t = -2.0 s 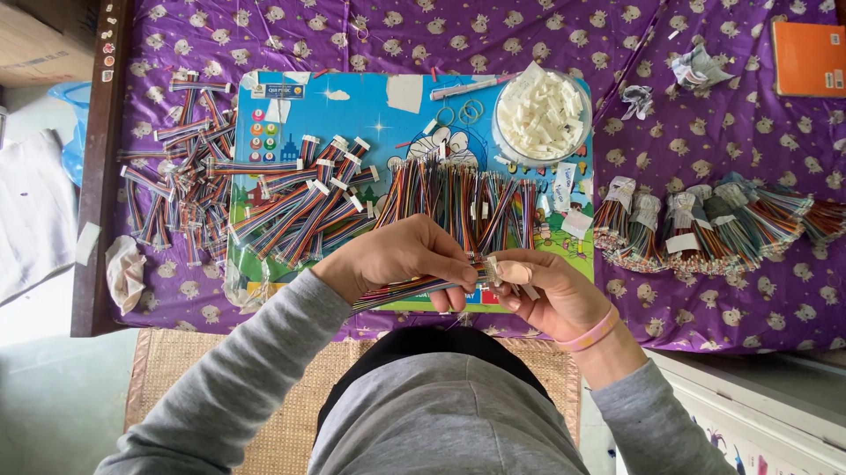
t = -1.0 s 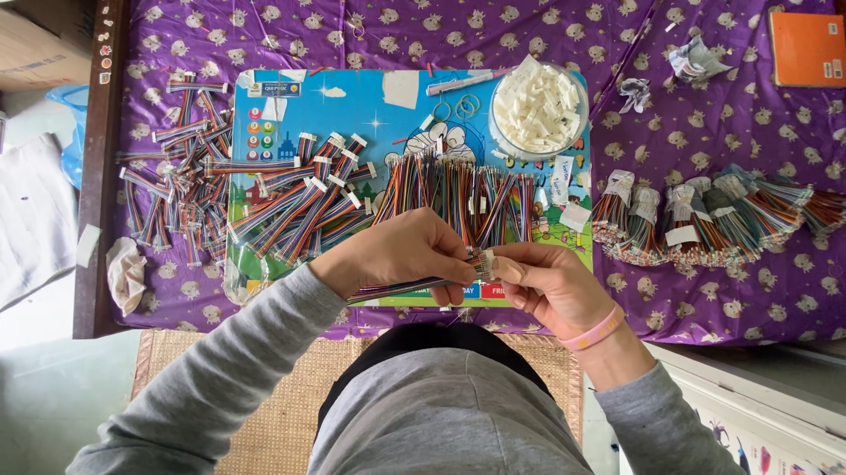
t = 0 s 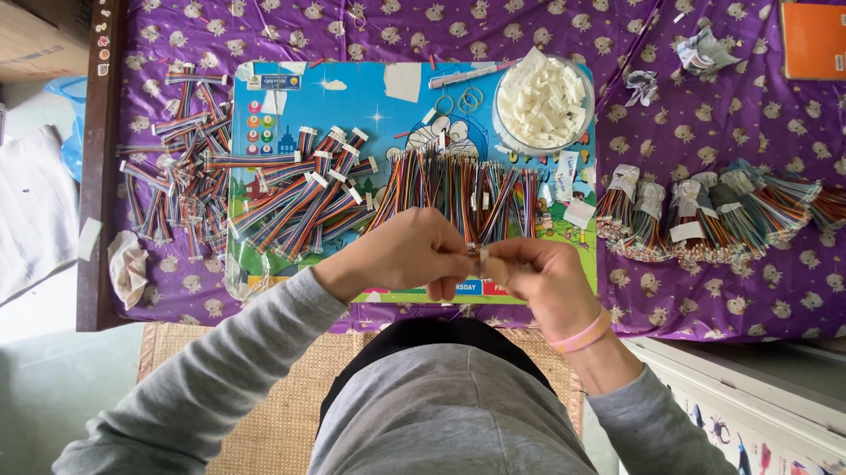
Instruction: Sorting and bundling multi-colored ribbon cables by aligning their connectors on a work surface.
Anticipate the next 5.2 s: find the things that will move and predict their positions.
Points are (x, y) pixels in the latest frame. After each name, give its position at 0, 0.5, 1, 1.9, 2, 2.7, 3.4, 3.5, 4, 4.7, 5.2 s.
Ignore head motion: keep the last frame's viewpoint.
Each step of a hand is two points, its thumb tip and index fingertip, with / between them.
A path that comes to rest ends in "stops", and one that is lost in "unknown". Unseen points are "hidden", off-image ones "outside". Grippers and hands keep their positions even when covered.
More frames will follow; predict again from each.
multi-colored ribbon cable: (430, 280) (453, 251) (329, 205) hidden hidden hidden hidden hidden hidden hidden hidden
multi-colored ribbon cable: hidden hidden (530, 221) (485, 194) (477, 188) (456, 277) (453, 285) (457, 284) (450, 278) (426, 284) (422, 307)
left hand: (469, 266)/(465, 289) (466, 253)/(462, 271) (384, 198)/(383, 183) (510, 243)/(500, 274) (505, 227)/(505, 254) (499, 215)/(498, 233) (494, 244)/(486, 262) (501, 242)/(501, 256) (490, 240)/(497, 246) (471, 251)/(477, 256) (484, 299)/(487, 299)
right hand: (487, 262)/(482, 256) (480, 258)/(479, 247) (541, 258)/(539, 262) (496, 262)/(490, 276) (487, 264)/(488, 284) (512, 213)/(506, 241) (488, 216)/(483, 224) (504, 205)/(495, 217) (506, 201)/(515, 266) (504, 252)/(492, 225) (492, 274)/(481, 245)

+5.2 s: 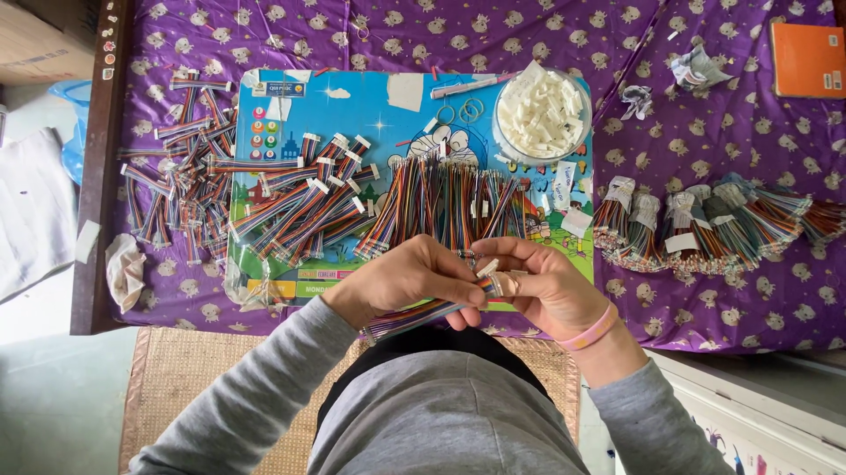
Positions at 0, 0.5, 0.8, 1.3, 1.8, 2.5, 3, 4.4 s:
multi-colored ribbon cable: (423, 310) (421, 311) (423, 307) (421, 300) (417, 297) (415, 297) (414, 303) (455, 259)
left hand: (485, 303)/(487, 303) (481, 313)/(486, 310) (483, 315)/(489, 311) (480, 302)/(484, 301) (478, 296)/(483, 295) (477, 290)/(478, 293) (476, 292)/(475, 299) (480, 259)/(463, 279)
right hand: (492, 279)/(481, 251) (487, 283)/(477, 270) (490, 284)/(482, 273) (517, 277)/(503, 267) (513, 276)/(496, 266) (507, 280)/(495, 268) (495, 281)/(493, 273) (495, 265)/(493, 254)

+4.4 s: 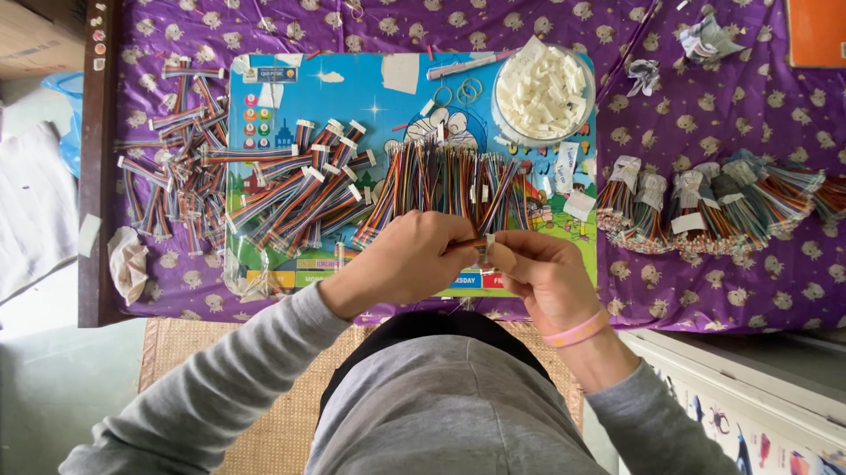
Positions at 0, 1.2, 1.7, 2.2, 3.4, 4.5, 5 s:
multi-colored ribbon cable: (452, 247) (298, 210) stops
multi-colored ribbon cable: hidden (525, 226) (523, 194) (495, 178) (466, 272) (428, 277) (422, 287)
left hand: (477, 246)/(459, 268) (463, 240)/(470, 237) (517, 215)/(526, 231) (519, 231)/(510, 263) (516, 219)/(503, 243) (475, 252)/(481, 255) (479, 272)/(484, 275)
right hand: (494, 251)/(492, 241) (538, 273)/(546, 280) (522, 248)/(504, 261) (502, 256)/(496, 266) (504, 196)/(492, 200) (495, 236)/(485, 216) (490, 255)/(478, 248)

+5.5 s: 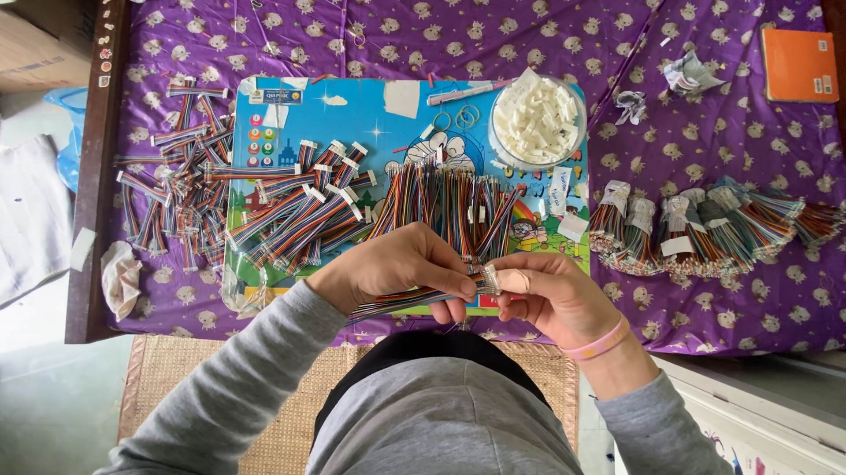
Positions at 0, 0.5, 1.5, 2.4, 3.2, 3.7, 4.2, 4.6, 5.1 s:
multi-colored ribbon cable: (415, 297) (411, 299) (409, 307) (323, 250) hidden hidden hidden hidden hidden
multi-colored ribbon cable: hidden hidden hidden hidden hidden hidden (446, 191) (433, 193) (422, 193)
handful of white plastic connectors: hidden hidden hidden hidden (549, 110) (517, 215) (488, 272) (497, 270) (509, 266)
left hand: (474, 295)/(478, 294) (474, 292)/(472, 294) (466, 288)/(464, 311) (367, 237)/(370, 239) (440, 260)/(422, 275) (425, 235)/(430, 251) (445, 241)/(439, 252) (455, 229)/(457, 250) (428, 186)/(440, 188)
right hand: (507, 280)/(489, 269) (501, 280)/(488, 267) (475, 292)/(476, 283) (515, 218)/(509, 209) (541, 103)/(544, 119) (503, 180)/(488, 180) (459, 247)/(453, 250) (452, 254)/(444, 255) (461, 254)/(451, 262)

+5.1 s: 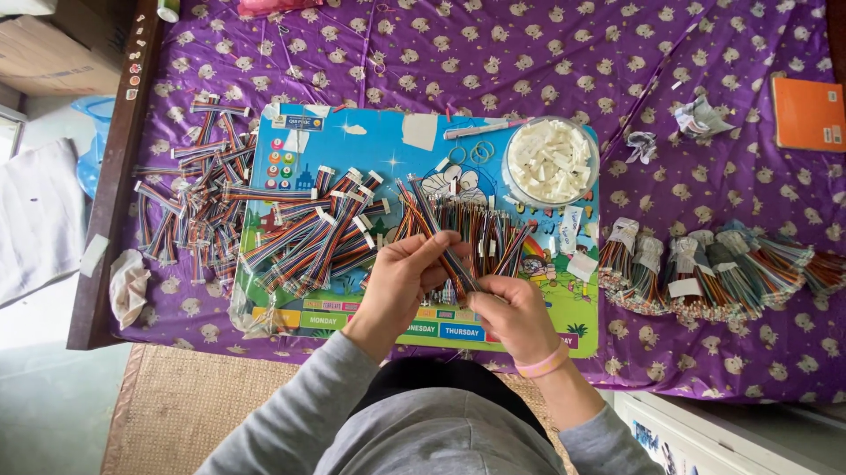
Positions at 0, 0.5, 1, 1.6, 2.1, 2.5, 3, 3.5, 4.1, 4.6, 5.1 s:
multi-colored ribbon cable: (439, 240) (446, 312) (439, 327) (428, 326) (418, 314) (419, 336) (415, 331) (403, 333) (403, 332) (400, 326) (407, 324)
handful of white plastic connectors: (521, 316) (535, 315) (518, 307) (517, 310) (501, 298) (504, 310) (506, 322) (521, 329) (522, 334) (532, 340) (522, 344)
left hand: (446, 237)/(457, 237) (473, 246)/(475, 266) (485, 281)/(479, 300) (473, 276)/(479, 286) (457, 270)/(464, 277) (470, 307)/(474, 314) (462, 309)/(466, 316) (460, 326)/(463, 329) (465, 329)/(466, 333) (467, 323)/(464, 329) (472, 320)/(465, 334)
right hand: (473, 301)/(463, 308) (509, 276)/(499, 296) (481, 258)/(467, 264) (484, 246)/(472, 271) (508, 250)/(479, 246) (486, 283)/(469, 273) (480, 289)/(465, 285) (489, 313)/(475, 297) (494, 319)/(481, 302) (488, 316)/(487, 303) (489, 314)/(483, 305)

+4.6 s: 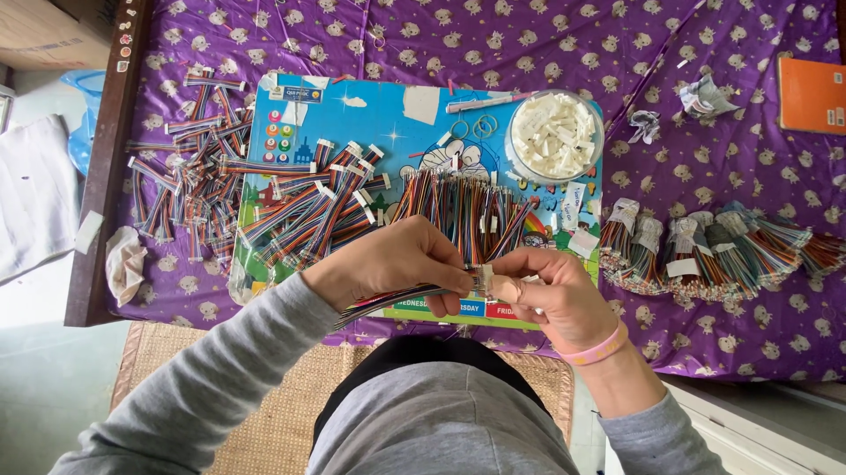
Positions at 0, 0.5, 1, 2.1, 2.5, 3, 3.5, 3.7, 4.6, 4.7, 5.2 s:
multi-colored ribbon cable: (403, 294) (410, 293) (449, 273) (444, 271) (444, 271) (458, 259) (458, 259) (397, 257) (377, 191) stops
multi-colored ribbon cable: hidden hidden hidden hidden hidden hidden hidden hidden (466, 224) (481, 219) (454, 243)
handful of white plastic connectors: (535, 309) (524, 314) hidden (509, 312) (516, 308) (525, 303) (520, 307) (517, 307) (505, 307) (506, 318) (512, 301)
left hand: (472, 290)/(468, 295) (476, 286)/(469, 301) (462, 279)/(461, 301) (454, 278)/(440, 294) (449, 259)/(447, 275) (458, 258)/(462, 262) (467, 266)/(469, 268) (439, 253)/(449, 262) (464, 258)/(454, 267) (476, 264)/(479, 270) (455, 204)/(465, 210)
right hand: (491, 285)/(490, 273) (491, 285)/(485, 276) (478, 280)/(483, 272) (473, 277)/(471, 271) (472, 281)/(475, 271) (493, 267)/(486, 260) (491, 265)/(484, 262) (483, 262)/(477, 261) (476, 265)/(474, 279) (471, 279)/(466, 284) (472, 305)/(470, 313)

